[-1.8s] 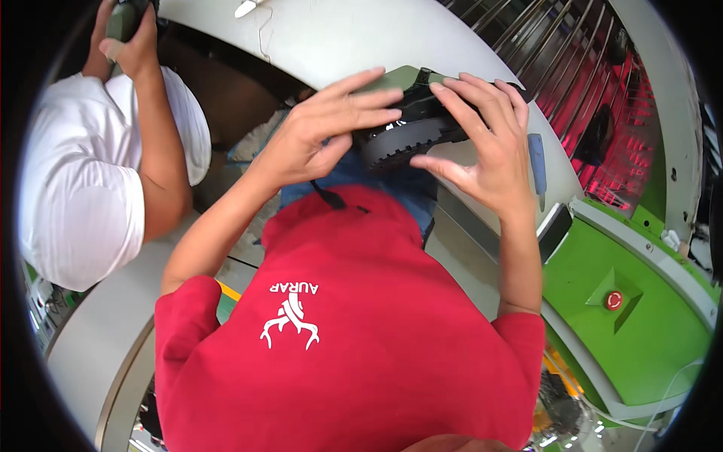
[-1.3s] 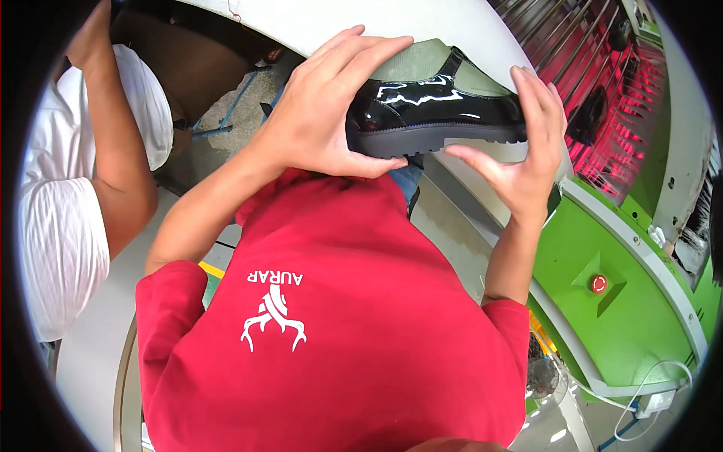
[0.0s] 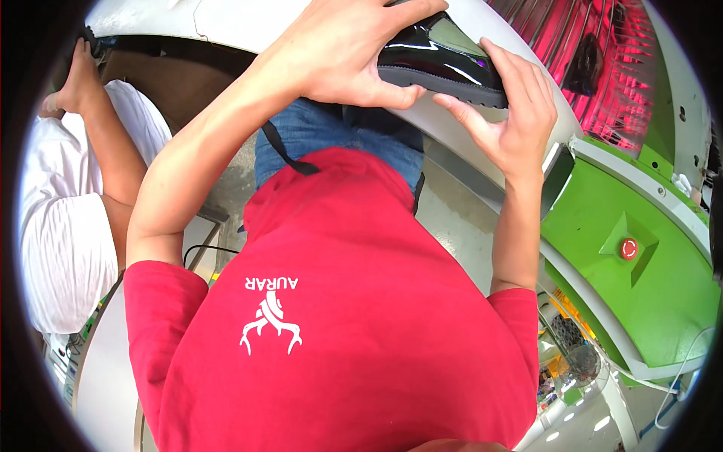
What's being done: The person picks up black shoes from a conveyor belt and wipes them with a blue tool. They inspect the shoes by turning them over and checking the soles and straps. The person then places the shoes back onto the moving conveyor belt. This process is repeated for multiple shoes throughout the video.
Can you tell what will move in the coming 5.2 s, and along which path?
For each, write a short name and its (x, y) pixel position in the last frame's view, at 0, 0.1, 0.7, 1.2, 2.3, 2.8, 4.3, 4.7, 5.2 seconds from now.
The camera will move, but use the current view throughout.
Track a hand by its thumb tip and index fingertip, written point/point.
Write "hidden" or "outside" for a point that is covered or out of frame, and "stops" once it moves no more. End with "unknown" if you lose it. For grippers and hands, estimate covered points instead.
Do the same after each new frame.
black patent strap shoe with chunky sole on a green last: (435, 56) (437, 60) (447, 63) (448, 68) (435, 58) (437, 62) (445, 60) (441, 64) (438, 103)
blue-handled knife tool: (532, 94) (532, 94) (532, 94) (532, 94) (500, 22) (510, 22) (599, 148) (607, 145) (561, 120)
left hand: (415, 86)/outside (417, 89)/outside (425, 83)/(473, 1) (429, 95)/(481, 10) (424, 76)/(443, 7) (429, 75)/(439, 13) (463, 116)/(487, 41) (453, 106)/(484, 47) (460, 174)/(483, 109)
right hand: (443, 95)/(487, 45) (443, 96)/(487, 49) (442, 107)/(493, 64) (453, 109)/(496, 73) outside outside/(531, 2) (671, 177)/(640, 157) (676, 193)/(645, 147) (643, 126)/(598, 99)

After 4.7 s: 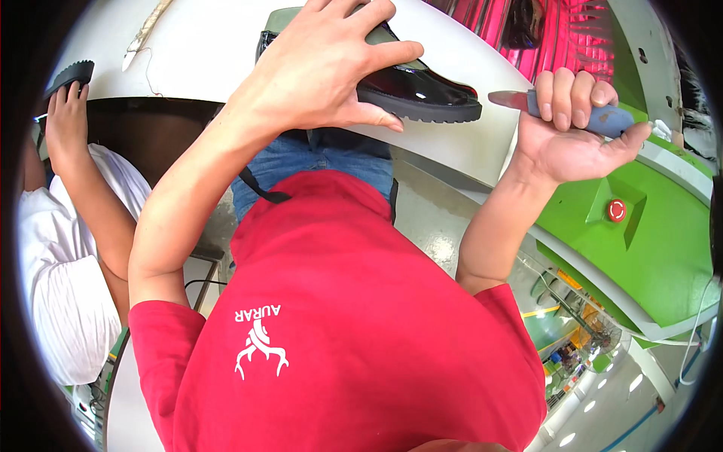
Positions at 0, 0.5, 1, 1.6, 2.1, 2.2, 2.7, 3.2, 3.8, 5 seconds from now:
black patent strap shoe with chunky sole on a green last: (373, 73) (383, 117) (368, 126) (374, 127) (453, 86) (359, 27) (354, 52) (372, 48) (339, 54) (358, 35)
blue-handled knife tool: (565, 111) (505, 99) (496, 116) (493, 90) (488, 103) stops
left hand: (394, 111)/(413, 44) (415, 177)/(424, 107) (409, 173)/(420, 101) (408, 180)/(421, 116) (413, 142)/(412, 38) outside (245, 12)/outside (315, 59)/outside (169, 8)/outside outside
right hand: (651, 142)/(604, 102) (597, 80)/(536, 65) (600, 130)/(514, 83) (550, 39)/(505, 52) (457, 86)/(490, 73) (435, 95)/(498, 58) (373, 115)/(416, 26) (373, 120)/(441, 35) (357, 118)/(396, 68) (311, 171)/(377, 67)

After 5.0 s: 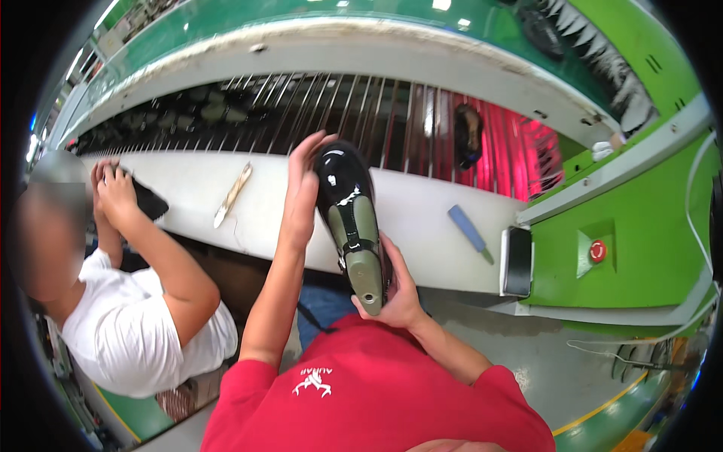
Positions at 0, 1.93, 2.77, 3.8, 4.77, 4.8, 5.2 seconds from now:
black patent strap shoe with chunky sole on a green last: (352, 224) outside outside outside hidden hidden hidden
left hand: (311, 168)/(319, 133) (370, 195)/(369, 168) (237, 161)/(264, 133) (305, 171)/(296, 176) (327, 174)/(328, 177) (332, 172)/(332, 173) (318, 169)/(316, 181)
right hand: (351, 306)/(379, 234) (377, 204)/(377, 187) unknown

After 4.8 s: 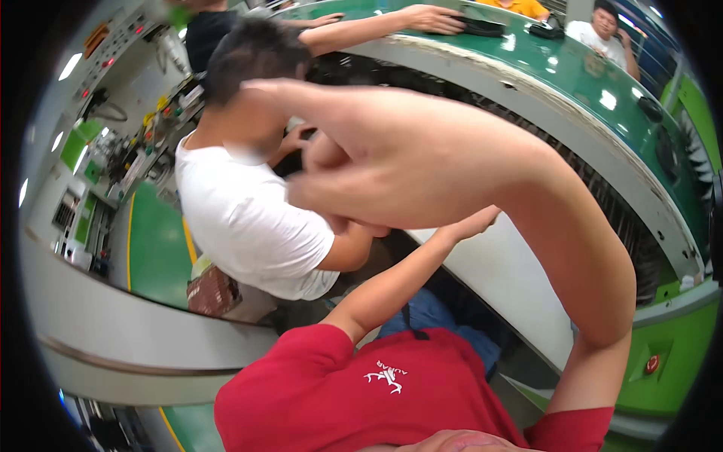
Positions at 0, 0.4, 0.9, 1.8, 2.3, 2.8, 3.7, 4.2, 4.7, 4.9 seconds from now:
left hand: (504, 201)/(502, 202) (490, 195)/(481, 204) outside/(501, 6) (500, 233)/(498, 229) (497, 234)/(496, 229) (500, 235)/(500, 223) outside outside outside outside
right hand: (313, 185)/(274, 100) (409, 107)/(432, 117) (573, 34)/(600, 47) (531, 61)/(545, 5) (525, 46)/(531, 0) (227, 225)/(178, 214) outside/(526, 5) (573, 11)/(573, 16) unknown

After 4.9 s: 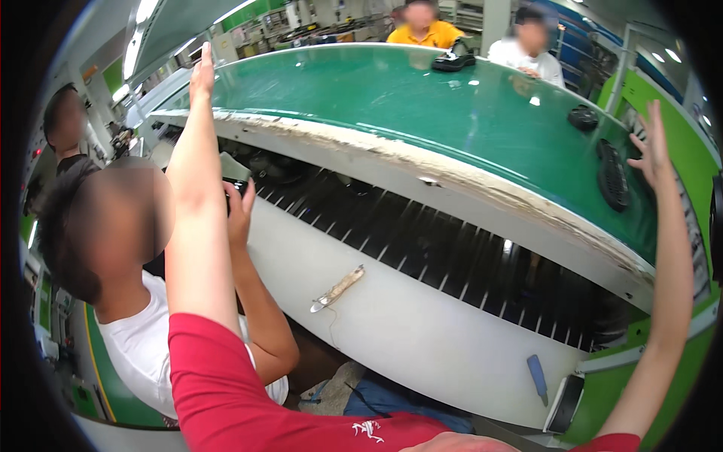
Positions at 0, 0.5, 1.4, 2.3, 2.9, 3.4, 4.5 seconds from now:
loose black rubber sole: hidden (648, 188) (648, 188) (648, 188) (650, 180) (572, 356) (525, 384)
left hand: (205, 44)/(209, 57) (493, 112)/(481, 106) (460, 359)/(464, 353) (461, 364)/(467, 355) (470, 365)/(473, 357) (491, 361)/(497, 346) (521, 384)/(539, 367)
right hand: (657, 102)/(649, 107) (551, 220)/(549, 204) (514, 353)/(505, 342) (669, 228)/(660, 218) (663, 187)/(676, 191) (631, 308)/(665, 251) (535, 384)/(549, 373)

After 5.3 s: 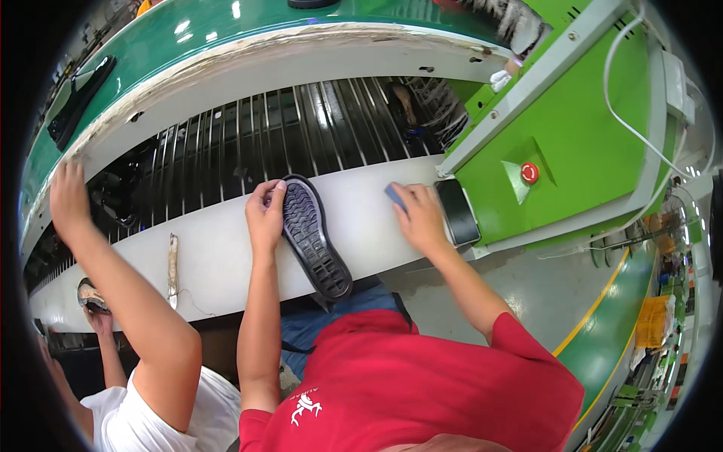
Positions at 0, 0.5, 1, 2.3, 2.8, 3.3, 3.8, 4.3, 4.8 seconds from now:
loose black rubber sole: (313, 237) (321, 234) (319, 235) (357, 242) (353, 267) (288, 214) (290, 217) (294, 216) (282, 213)
black patent strap shoe upper on a green last: (404, 107) (405, 99) (375, 131) (322, 169) (322, 169) (360, 193) (360, 185) (349, 208) (322, 255)
left hand: (281, 183)/(282, 182) (296, 182)/(289, 183) (301, 188)/(285, 188) (364, 227)/(337, 204) (351, 221)/(336, 186) (252, 154)/(248, 150) (226, 156)/(259, 151) (239, 151)/(270, 146) (320, 229)/(274, 174)
right hand: (391, 213)/(395, 185) (396, 120)/(417, 110) (398, 144)/(391, 109) (386, 229)/(395, 163) (383, 201)/(367, 180) (360, 184)/(373, 156) (372, 220)/(391, 165) (363, 254)/(381, 193) (348, 318)/(357, 243)

